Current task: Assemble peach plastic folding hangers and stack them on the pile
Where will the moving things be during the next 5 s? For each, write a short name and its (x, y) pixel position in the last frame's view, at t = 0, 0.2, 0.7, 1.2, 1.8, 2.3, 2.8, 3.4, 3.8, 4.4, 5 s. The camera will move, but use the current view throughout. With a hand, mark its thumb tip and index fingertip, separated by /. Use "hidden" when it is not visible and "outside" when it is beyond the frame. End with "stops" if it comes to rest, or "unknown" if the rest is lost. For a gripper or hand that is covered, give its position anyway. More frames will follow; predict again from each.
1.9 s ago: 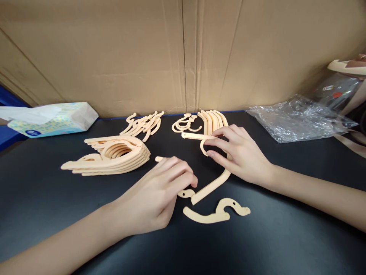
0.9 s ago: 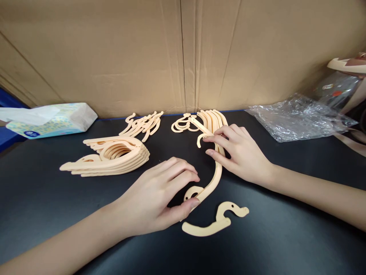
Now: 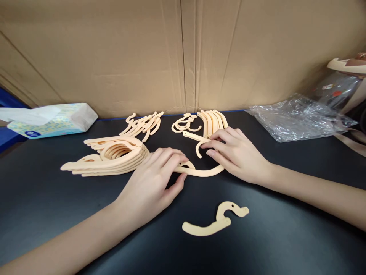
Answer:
peach plastic folding hanger: (201, 162) (200, 161) (197, 162) (193, 164) (193, 166) (188, 172) (179, 178) (178, 182) (178, 181) (179, 180) (181, 178)
peach swan-shaped hanger end piece: (220, 222) (220, 222) (220, 222) (220, 222) (220, 222) (220, 222) (220, 222) (225, 227) (238, 227) (243, 204) (246, 189)
left hand: (182, 171)/(188, 165) (177, 166)/(181, 162) (180, 168)/(180, 161) (184, 167)/(183, 160) (183, 170)/(189, 164) (182, 170)/(184, 172) (175, 166)/(184, 166) (167, 172)/(181, 169) (168, 172)/(179, 172) (175, 172)/(183, 171) (202, 202)/(197, 196)
right hand: (209, 152)/(203, 150) (207, 155)/(201, 152) (206, 163)/(199, 159) (205, 179)/(196, 165) (208, 161)/(198, 158) (208, 162)/(195, 157) (209, 179)/(201, 175) (216, 221)/(206, 194) (227, 217)/(196, 188) unknown

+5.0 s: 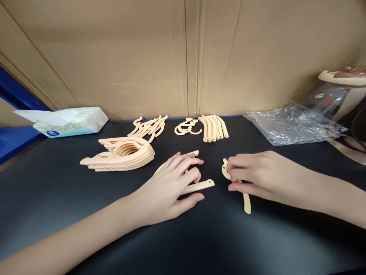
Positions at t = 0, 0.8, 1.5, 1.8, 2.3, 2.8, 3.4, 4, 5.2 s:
peach plastic folding hanger: (183, 174) (184, 174) (185, 173) (187, 173) (189, 174) (188, 175) (190, 177) (190, 179) (191, 181)
peach swan-shaped hanger end piece: (240, 185) (232, 175) (232, 171) (232, 174) (232, 180) (232, 184) (233, 187) (233, 189) (240, 187)
left hand: (201, 195)/(197, 190) (198, 191)/(194, 193) (199, 190)/(192, 194) (197, 191)/(195, 197) (201, 191)/(197, 194) (201, 192)/(197, 195) (202, 194)/(197, 196) (202, 195)/(197, 199) (202, 197)/(195, 202)
right hand: (230, 185)/(239, 186) (224, 185)/(221, 172) (226, 170)/(229, 177) (226, 175)/(219, 176) (221, 185)/(216, 183) (222, 186)/(217, 185) (223, 187)/(221, 186) (223, 187)/(223, 183) (222, 200)/(219, 179)

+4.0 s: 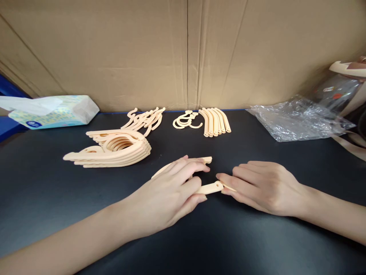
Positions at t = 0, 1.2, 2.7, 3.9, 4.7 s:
peach swan-shaped hanger end piece: (237, 189) (244, 187) (243, 183) (221, 186) (209, 197)
left hand: (202, 196)/(197, 199) (202, 198)/(194, 203) (191, 179)/(197, 177) (201, 212)/(200, 157) (203, 217)/(195, 152)
right hand: (225, 187)/(225, 181) (223, 200)/(221, 178) (231, 189)/(234, 188) (228, 211)/(216, 190) (232, 210)/(212, 207)

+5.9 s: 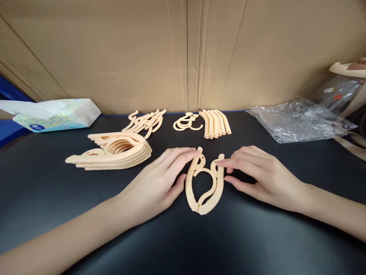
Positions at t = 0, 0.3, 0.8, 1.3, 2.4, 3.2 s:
peach plastic folding hanger: (205, 182) (208, 183) (214, 185) (208, 186) (204, 176) (203, 177)
peach swan-shaped hanger end piece: (215, 176) (217, 174) (216, 171) (207, 169) (202, 160) (201, 160)
left hand: (183, 173)/(201, 154) (184, 175)/(200, 154) (195, 190)/(203, 157) (202, 210)/(203, 157) (200, 196)/(201, 154) (200, 196)/(202, 154)
right hand: (228, 176)/(216, 167) (231, 174)/(220, 168) (228, 187)/(218, 171) (225, 209)/(208, 171) (226, 175)/(239, 185) (227, 176)/(237, 186)

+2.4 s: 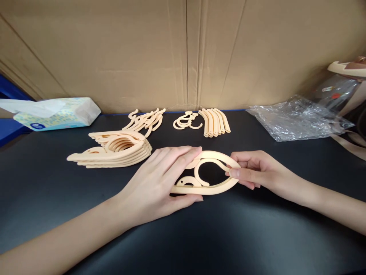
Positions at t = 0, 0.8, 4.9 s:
left hand: (200, 193)/(201, 152) (200, 192)/(201, 152) (200, 192)/(207, 156)

